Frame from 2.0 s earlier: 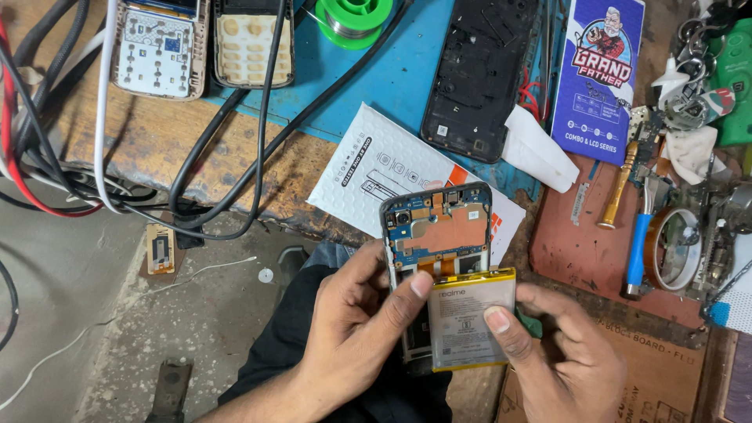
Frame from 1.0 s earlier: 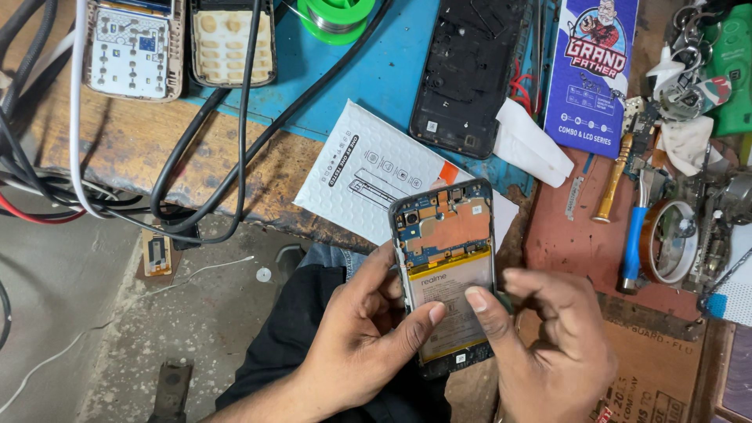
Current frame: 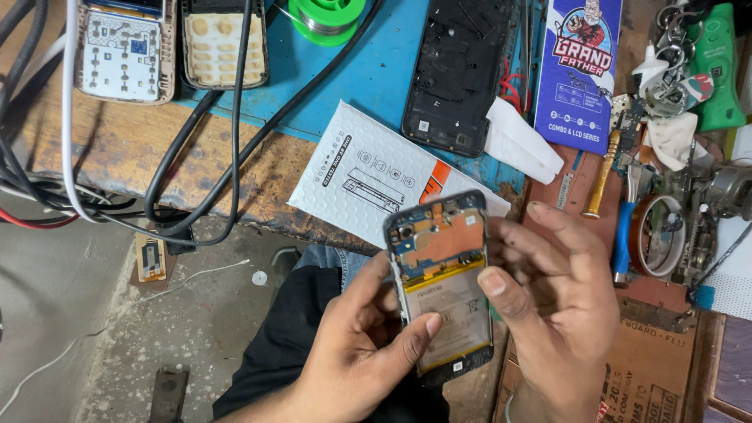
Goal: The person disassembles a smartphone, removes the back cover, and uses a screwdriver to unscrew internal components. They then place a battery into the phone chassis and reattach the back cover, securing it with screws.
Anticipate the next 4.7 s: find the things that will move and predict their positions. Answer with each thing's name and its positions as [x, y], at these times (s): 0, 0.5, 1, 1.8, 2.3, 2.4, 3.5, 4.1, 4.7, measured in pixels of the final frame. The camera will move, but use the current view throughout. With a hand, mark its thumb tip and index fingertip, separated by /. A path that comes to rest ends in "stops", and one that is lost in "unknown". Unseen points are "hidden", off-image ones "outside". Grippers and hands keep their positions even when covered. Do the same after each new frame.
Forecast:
open smartphone chassis: [444, 289] [396, 221] [403, 211] [405, 230] [405, 220] [404, 220] [413, 221] [427, 219] [428, 219]
silver battery with yellow edges: [449, 315] [421, 240] [429, 224] [428, 233] [431, 221] [431, 221] [435, 223] [445, 221] [445, 223]
flat white box with orange stripe: [398, 189] [398, 189] [398, 189] [394, 210] [398, 194] [397, 194] [407, 201] [430, 202] [432, 204]
left hand: [433, 325]/[419, 245] [405, 270]/[353, 204] [355, 262]/[321, 236] [363, 290]/[378, 161] [372, 267]/[381, 199] [370, 266]/[381, 202] [373, 265]/[374, 215] [408, 262]/[410, 196] [431, 265]/[452, 185]
right hand: [489, 273]/[536, 212] [429, 310]/[467, 236] [435, 288]/[463, 219] [447, 283]/[461, 222] [431, 274]/[463, 214] [431, 274]/[464, 213] [432, 273]/[485, 182] [419, 268]/[450, 203] [434, 263]/[460, 206]

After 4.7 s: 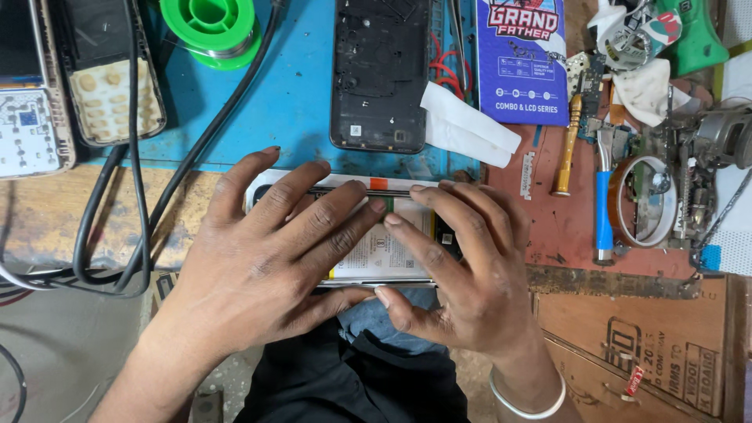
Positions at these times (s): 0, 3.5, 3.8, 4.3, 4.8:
left hand: [371, 292]/[376, 202] [371, 290]/[375, 212] [369, 303]/[368, 220] [359, 306]/[361, 227] [358, 305]/[360, 221]

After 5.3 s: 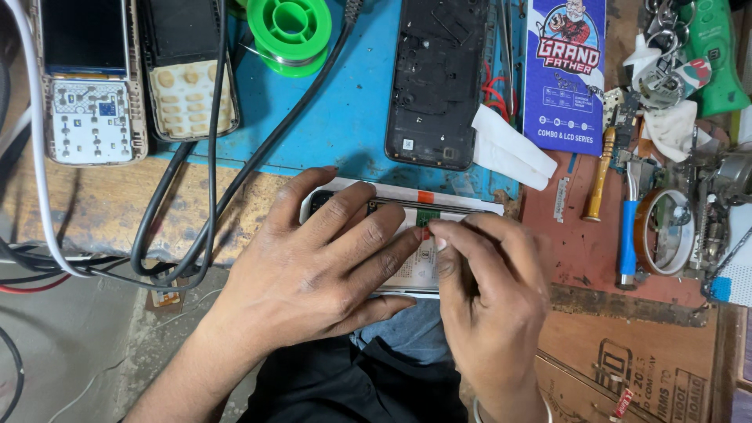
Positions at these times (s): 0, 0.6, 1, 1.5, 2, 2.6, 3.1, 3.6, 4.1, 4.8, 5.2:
black motherboard cover plate: [437, 78] [437, 78] [437, 78] [437, 78] [437, 78] [444, 70] [459, 52] [490, 38] [412, 300] [365, 236] [352, 239]
left hand: [411, 306]/[422, 225] [412, 298]/[390, 242] [409, 302]/[401, 231] [412, 308]/[407, 235] [401, 303]/[406, 236] [364, 297]/[352, 265] [365, 298]/[352, 265] [360, 328]/[301, 278] [380, 339]/[380, 343] [333, 301]/[313, 310] [337, 291]/[314, 277]
right hand: [444, 248]/[442, 220] [421, 301]/[417, 241] [471, 324]/[484, 250] [543, 284]/[557, 238] [579, 158]/[596, 137] [440, 131]/[469, 19] [476, 56]/outside [531, 81]/[543, 61] [404, 367]/[422, 369] [384, 237]/[390, 196] [367, 232]/[365, 192]

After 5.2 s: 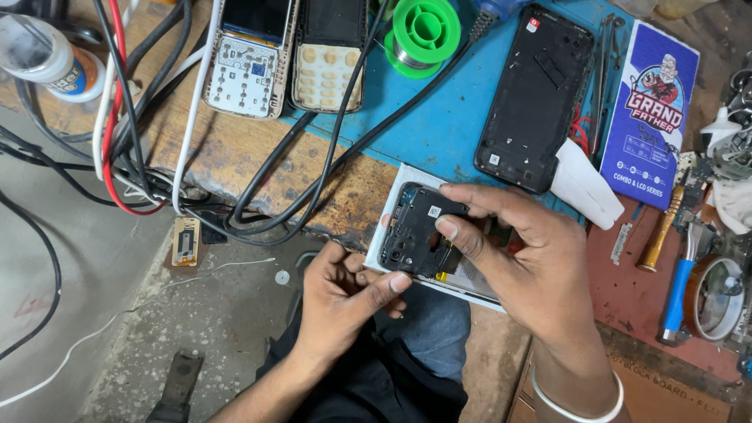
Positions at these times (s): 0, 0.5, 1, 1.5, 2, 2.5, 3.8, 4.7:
silver battery with yellow edges: [479, 256] [484, 248] hidden hidden hidden hidden [499, 261] [499, 261]
gold screwdriver: [663, 228] [663, 228] [663, 228] [663, 228] [663, 228] [663, 228] [663, 228] outside
left hand: [396, 278]/[375, 262] [401, 274]/[408, 259] [405, 275]/[423, 236] [407, 277]/[430, 244] [398, 240]/[424, 239] [383, 288]/[341, 279] [427, 245]/[424, 264] [427, 247]/[423, 263]
right hand: [448, 228]/[452, 193] [425, 239]/[443, 190] [422, 246]/[427, 203] [421, 246]/[428, 196] [426, 271]/[424, 213] [440, 277]/[428, 216] [637, 258]/[674, 262] [742, 162]/[742, 152]

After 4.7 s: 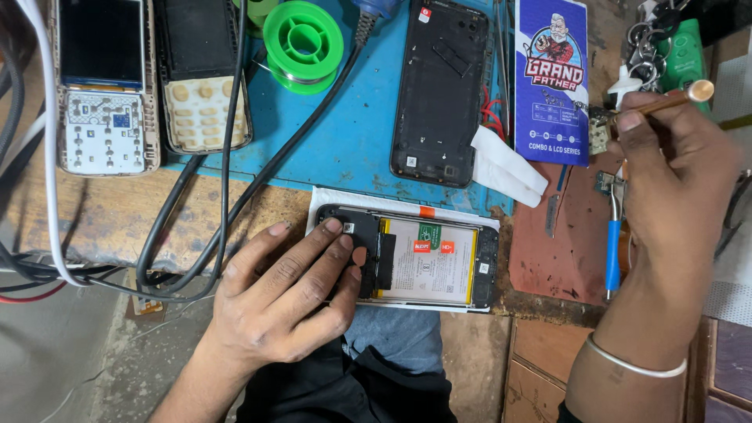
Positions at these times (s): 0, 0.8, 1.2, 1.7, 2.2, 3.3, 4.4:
silver battery with yellow edges: [427, 261] [427, 261] [427, 261] [427, 261] [427, 261] [409, 256] [410, 262]
gold screwdriver: [660, 102] [687, 125] [600, 112] [598, 120] [656, 188] [439, 300] [408, 308]
left hand: [348, 264]/[346, 283] [348, 264]/[345, 283] [349, 269]/[348, 284] [348, 266]/[345, 285] [339, 279]/[350, 280] [335, 328]/[315, 172] [334, 332]/[319, 156]
right hand: [637, 114]/[637, 104] [682, 109]/[661, 114] [602, 153]/[623, 130] [617, 155]/[619, 138] [647, 206]/[645, 200] [406, 289]/[424, 272] [402, 325]/[399, 307]

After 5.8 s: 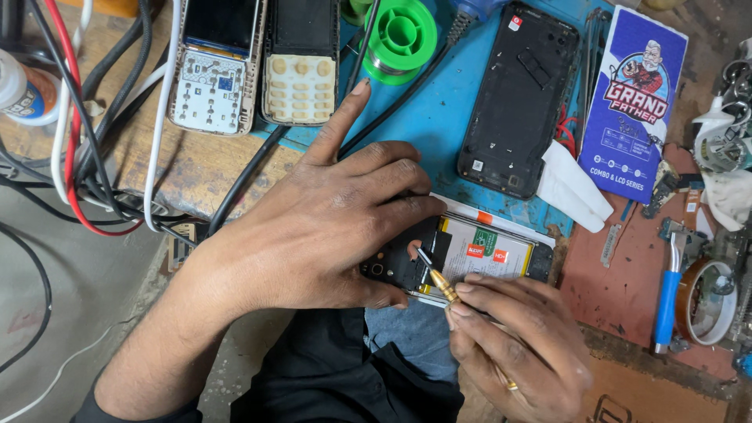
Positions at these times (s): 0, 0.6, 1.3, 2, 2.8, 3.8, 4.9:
black motherboard cover plate: [405, 249] [405, 249] [405, 249] [406, 250] [434, 249] [560, 262] [560, 262]
gold screwdriver: [472, 325] [462, 324] [548, 258] [513, 250] [584, 242] [467, 362] [518, 299]
left hand: [389, 308]/[442, 210] [391, 307]/[435, 207] [388, 306]/[439, 203] [387, 304]/[433, 209] [385, 313]/[446, 171] [377, 297]/[353, 234] [387, 290]/[345, 242]
right hand: [446, 317]/[461, 309] [429, 314]/[427, 314] [474, 275]/[505, 251] [418, 276]/[467, 261] [484, 279]/[547, 251] [434, 331]/[455, 323] [509, 318]/[536, 298]

